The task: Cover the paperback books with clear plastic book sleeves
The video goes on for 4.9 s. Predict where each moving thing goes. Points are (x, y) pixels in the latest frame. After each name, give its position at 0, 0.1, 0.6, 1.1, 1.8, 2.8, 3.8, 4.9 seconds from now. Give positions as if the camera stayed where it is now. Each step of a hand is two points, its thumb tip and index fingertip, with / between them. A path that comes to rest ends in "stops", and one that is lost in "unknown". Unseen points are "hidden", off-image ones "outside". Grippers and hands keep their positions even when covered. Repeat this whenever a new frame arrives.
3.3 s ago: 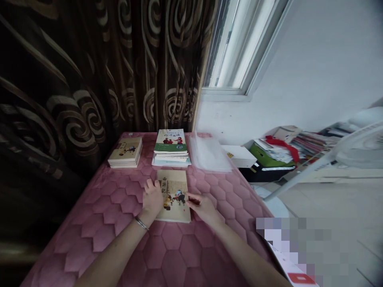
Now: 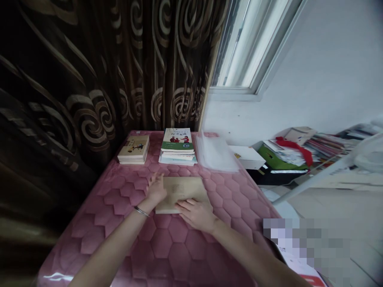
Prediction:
clear plastic book sleeve: hidden hidden (180, 171) (180, 171) (179, 163) stops
right hand: (180, 214)/(174, 207) (180, 218)/(175, 209) (205, 218)/(195, 210) (212, 209)/(205, 209) (200, 151)/(201, 154) (205, 215)/(199, 203) (206, 196)/(201, 198) (207, 190)/(206, 197)

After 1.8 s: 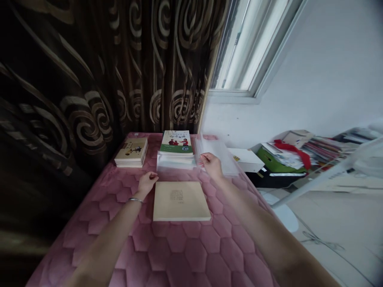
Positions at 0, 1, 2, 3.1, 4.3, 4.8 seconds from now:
beige illustrated paperback book: (180, 201) (180, 201) (181, 200) (180, 194) (183, 212) (184, 221)
left hand: (157, 178)/(157, 176) (157, 177)/(156, 176) (156, 177)/(156, 176) (155, 188)/(154, 186) (162, 186)/(154, 175) (164, 193)/(160, 192)
right hand: (200, 155)/(200, 158) (205, 222)/(198, 209) (206, 203)/(201, 204) (207, 196)/(206, 202) (211, 191)/(213, 184) (189, 205)/(182, 191)

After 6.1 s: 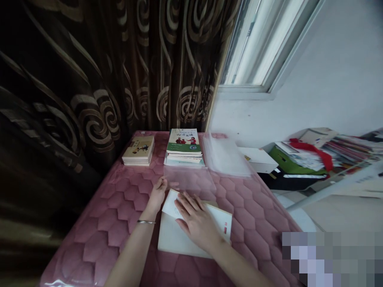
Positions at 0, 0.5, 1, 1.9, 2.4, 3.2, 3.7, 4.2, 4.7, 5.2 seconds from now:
beige illustrated paperback book: (193, 226) (193, 227) (191, 224) (193, 221) stops
clear plastic book sleeve: (189, 183) (189, 184) (189, 179) (190, 177) (190, 177) (189, 175) stops
left hand: (169, 177)/(169, 178) (174, 187)/(171, 182) (175, 191)/(169, 182) (175, 193)/(168, 180) (175, 191)/(168, 182) (176, 191)/(169, 183) (179, 194)/(168, 182) (177, 193)/(169, 185) (177, 191)/(170, 188) (173, 189)/(166, 186)
right hand: (176, 219)/(174, 202) (176, 218)/(174, 201) (199, 209)/(196, 196) (210, 191)/(217, 201) (217, 195)/(223, 206) (215, 192)/(220, 205) stops

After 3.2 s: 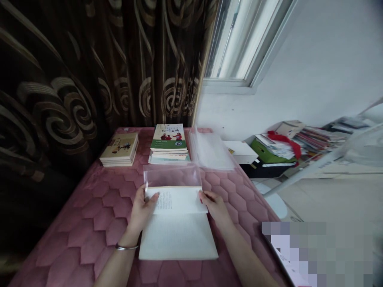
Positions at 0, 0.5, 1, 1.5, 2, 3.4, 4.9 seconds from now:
left hand: (158, 194)/(151, 185) (161, 197)/(150, 185) (160, 195)/(152, 187) (159, 194)/(152, 190) (156, 192)/(149, 188) (151, 192)/(146, 201) (152, 191)/(147, 202)

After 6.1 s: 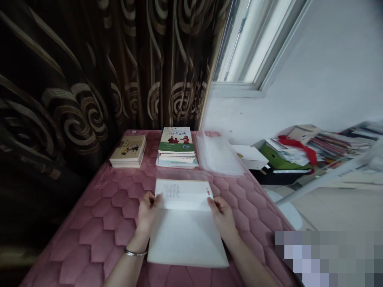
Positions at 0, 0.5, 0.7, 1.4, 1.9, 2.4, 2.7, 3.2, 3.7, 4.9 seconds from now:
left hand: (162, 195)/(154, 203) (165, 195)/(161, 193) (165, 192)/(162, 194) (164, 195)/(163, 198) (166, 197)/(164, 194) (163, 195)/(152, 198) (161, 196)/(153, 201) (161, 193)/(157, 199) (162, 194)/(154, 198) (166, 197)/(163, 192)
right hand: (208, 198)/(215, 209) (208, 197)/(214, 208) (210, 197)/(215, 209) (209, 196)/(212, 206) (209, 199)/(211, 209) (208, 198)/(208, 206) stops

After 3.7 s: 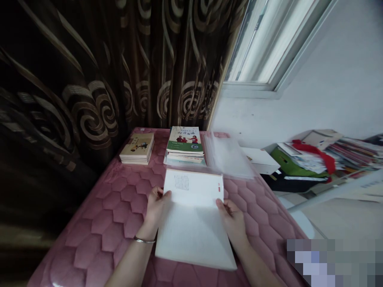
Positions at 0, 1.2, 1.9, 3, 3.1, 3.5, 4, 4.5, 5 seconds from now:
left hand: (171, 192)/(163, 195) (175, 195)/(171, 190) stops

